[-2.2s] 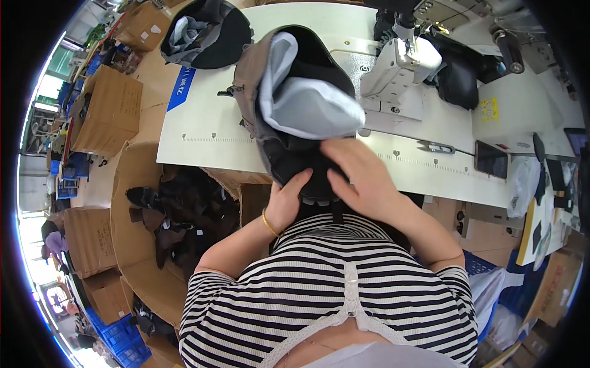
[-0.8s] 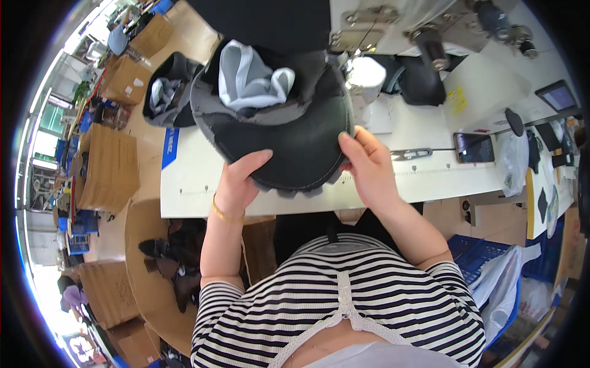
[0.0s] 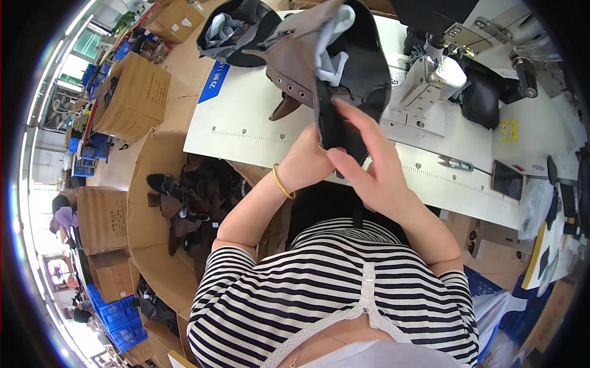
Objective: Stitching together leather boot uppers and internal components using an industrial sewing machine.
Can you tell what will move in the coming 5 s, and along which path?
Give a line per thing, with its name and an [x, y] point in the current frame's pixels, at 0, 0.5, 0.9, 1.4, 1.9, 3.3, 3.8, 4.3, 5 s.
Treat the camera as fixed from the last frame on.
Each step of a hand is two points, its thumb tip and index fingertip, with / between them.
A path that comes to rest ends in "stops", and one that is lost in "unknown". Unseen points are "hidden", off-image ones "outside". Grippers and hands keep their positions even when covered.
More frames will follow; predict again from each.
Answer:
brown leather boot upper: [330, 74] [342, 72] [352, 103] [355, 113] [358, 117] [351, 106] [325, 132] [321, 142] [305, 95]
left hand: [346, 150]/[353, 130] [358, 151]/[338, 102] [295, 153]/[301, 140] [319, 179]/[313, 140] [322, 188]/[316, 142] [306, 172]/[283, 142] [284, 140]/[270, 119] [260, 155]/[262, 125] [259, 143]/[256, 134]
right hand: [339, 151]/[348, 108] [369, 127]/[366, 102] [395, 126]/[385, 105] [398, 134]/[385, 119] [399, 136]/[388, 121] [389, 135]/[381, 123] [316, 218]/[306, 208] [316, 220]/[303, 210] [326, 197]/[312, 185]

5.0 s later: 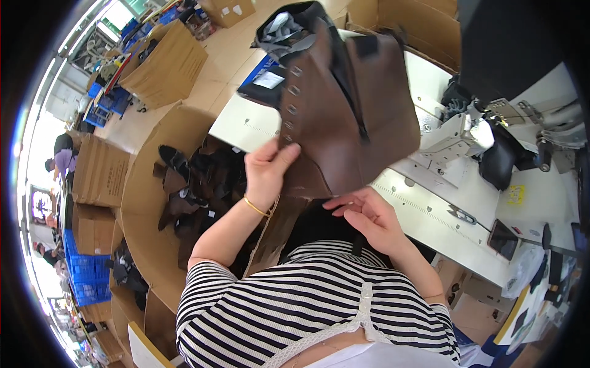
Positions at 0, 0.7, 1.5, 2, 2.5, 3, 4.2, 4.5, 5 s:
brown leather boot upper: [343, 115] [418, 24] hidden hidden hidden hidden hidden hidden hidden
brown leather boot upper: [288, 26] [311, 38] [348, 122] [367, 131] [407, 114] [413, 114] [418, 102] [419, 95] [410, 90]
left hand: [297, 148]/[295, 138] [294, 23]/[262, 25] [323, 147]/[327, 147] [356, 182]/[370, 166] [387, 148]/[402, 137] [389, 137]/[404, 125] [402, 123]/[417, 105] [415, 120]/[428, 107] [421, 124]/[431, 108]
right hand: [347, 215]/[337, 200] [368, 232]/[359, 229] [381, 140]/[387, 135] [418, 179]/[411, 171] [455, 167]/[443, 167] [456, 162]/[443, 160] [458, 152]/[440, 147] [461, 144]/[443, 141] [464, 143]/[449, 146]

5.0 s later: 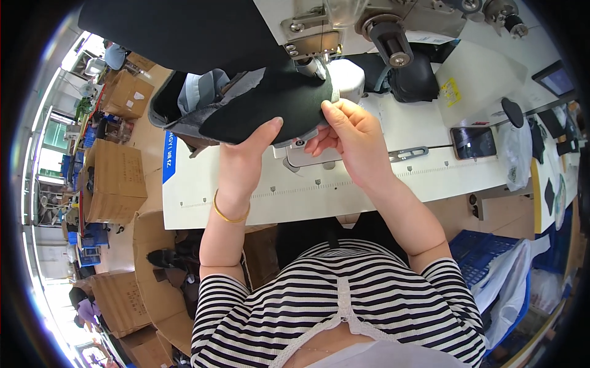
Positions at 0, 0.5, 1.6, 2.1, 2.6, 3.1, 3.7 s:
brown leather boot upper: [240, 106] [242, 111] [259, 133] [256, 140] [257, 138] [262, 127] [262, 120]
left hand: [274, 124]/[274, 100] [288, 111]/[288, 102] [156, 154]/[162, 125] [195, 103]/[204, 103] [188, 111]/[195, 111] [183, 119]/[187, 114] [185, 116]/[189, 110]
right hand: [328, 104]/[316, 120] [330, 98]/[316, 115] [314, 122]/[298, 132] [315, 123]/[299, 120] [324, 121]/[310, 119] [339, 112]/[320, 110] [343, 111]/[327, 109]

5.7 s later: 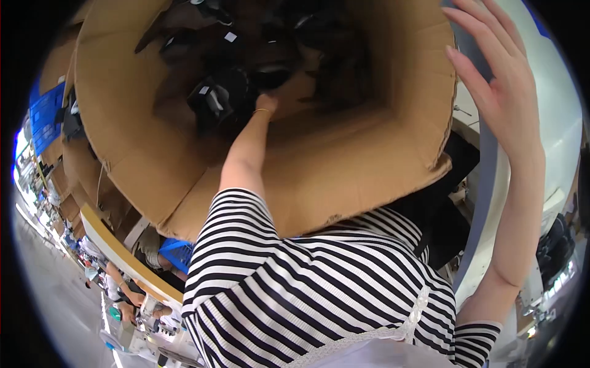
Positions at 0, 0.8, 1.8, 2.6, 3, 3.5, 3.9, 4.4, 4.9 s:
brown leather boot upper: hidden hidden hidden [581, 180] [520, 271] [491, 283] [487, 283] [507, 304] [543, 271]
left hand: [257, 101]/[246, 101] [326, 25]/[330, 25] [320, 70]/[320, 66] unknown
right hand: [471, 60]/[460, 24] [451, 37]/[445, 21] [457, 43]/[455, 22] unknown

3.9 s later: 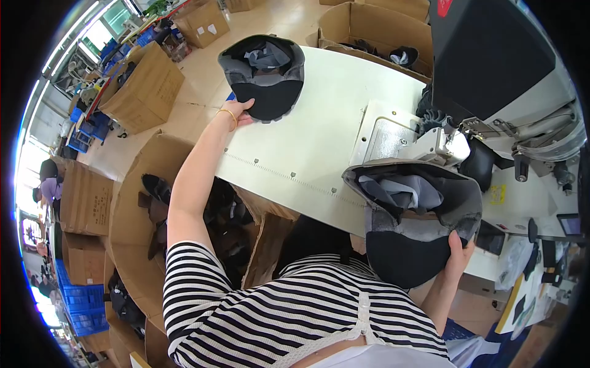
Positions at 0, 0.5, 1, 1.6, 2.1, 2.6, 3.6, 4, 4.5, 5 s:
brown leather boot upper: [415, 219] [380, 202] [361, 147] [388, 142] [389, 140] [391, 138] [392, 125] [390, 119] [392, 122] [382, 129]
brown leather boot upper: [264, 77] [286, 69] stops
left hand: [251, 100]/[247, 106] [286, 172]/[275, 176] [346, 183]/[352, 167] [373, 162]/[378, 142] [375, 153]/[379, 134] [374, 152]/[379, 129] [394, 148]/[397, 126] [408, 148]/[406, 131] [415, 147]/[415, 132] [431, 145]/[429, 144]
right hand: [452, 231]/[454, 221] [429, 224]/[431, 215] [412, 160]/[402, 156] [430, 174]/[416, 170] [429, 172]/[415, 169] [425, 181]/[410, 177] [433, 162]/[416, 165] [437, 159]/[420, 160] [439, 153]/[427, 161] [441, 155]/[429, 160]

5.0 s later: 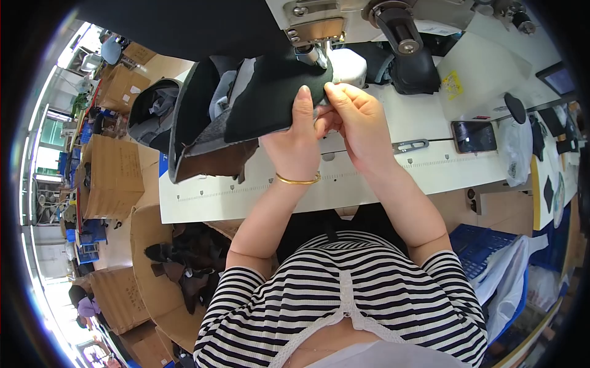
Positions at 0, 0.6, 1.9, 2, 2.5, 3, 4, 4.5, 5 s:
brown leather boot upper: [242, 112] [256, 122] [255, 129] [256, 129] [254, 120] [255, 114] [263, 106] [245, 111] hidden
left hand: [306, 89]/[307, 88] [333, 205]/[329, 151] [180, 98]/[186, 90] [183, 94]/[190, 86] [180, 95]/[185, 85] [177, 95]/[179, 86] [183, 93]/[187, 83] [175, 40]/[184, 42] [127, 81]/[122, 94]
right hand: [332, 88]/[321, 103] [329, 90]/[318, 110] [320, 112]/[308, 98] [320, 122]/[308, 102] [322, 118]/[306, 104] [325, 112]/[308, 103] [341, 117]/[334, 99] [351, 131]/[336, 114] [342, 162]/[328, 161]

